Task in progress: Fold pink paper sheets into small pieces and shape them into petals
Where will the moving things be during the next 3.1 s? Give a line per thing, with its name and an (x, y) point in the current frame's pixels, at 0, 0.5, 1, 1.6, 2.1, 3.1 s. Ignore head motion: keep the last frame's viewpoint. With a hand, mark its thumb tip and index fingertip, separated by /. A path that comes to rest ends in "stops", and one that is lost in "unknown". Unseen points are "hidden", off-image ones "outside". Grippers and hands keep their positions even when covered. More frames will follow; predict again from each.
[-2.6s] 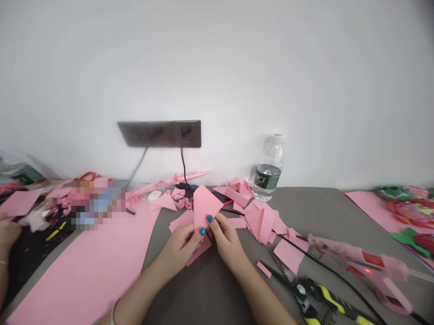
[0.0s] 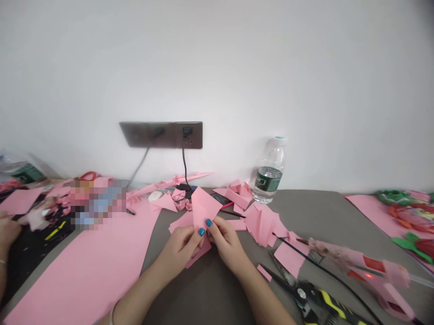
folded pink paper piece: (204, 210) (203, 210) (206, 209) (197, 223) (193, 228) (197, 215)
left hand: (204, 227)/(197, 249) (201, 225)/(194, 247) (205, 229)/(192, 243) (190, 218)/(184, 238) (179, 214)/(176, 236) (193, 220)/(193, 211)
right hand: (206, 219)/(210, 236) (207, 219)/(211, 236) (209, 218)/(212, 236) (201, 227)/(209, 245) (197, 230)/(206, 248) (204, 220)/(199, 223)

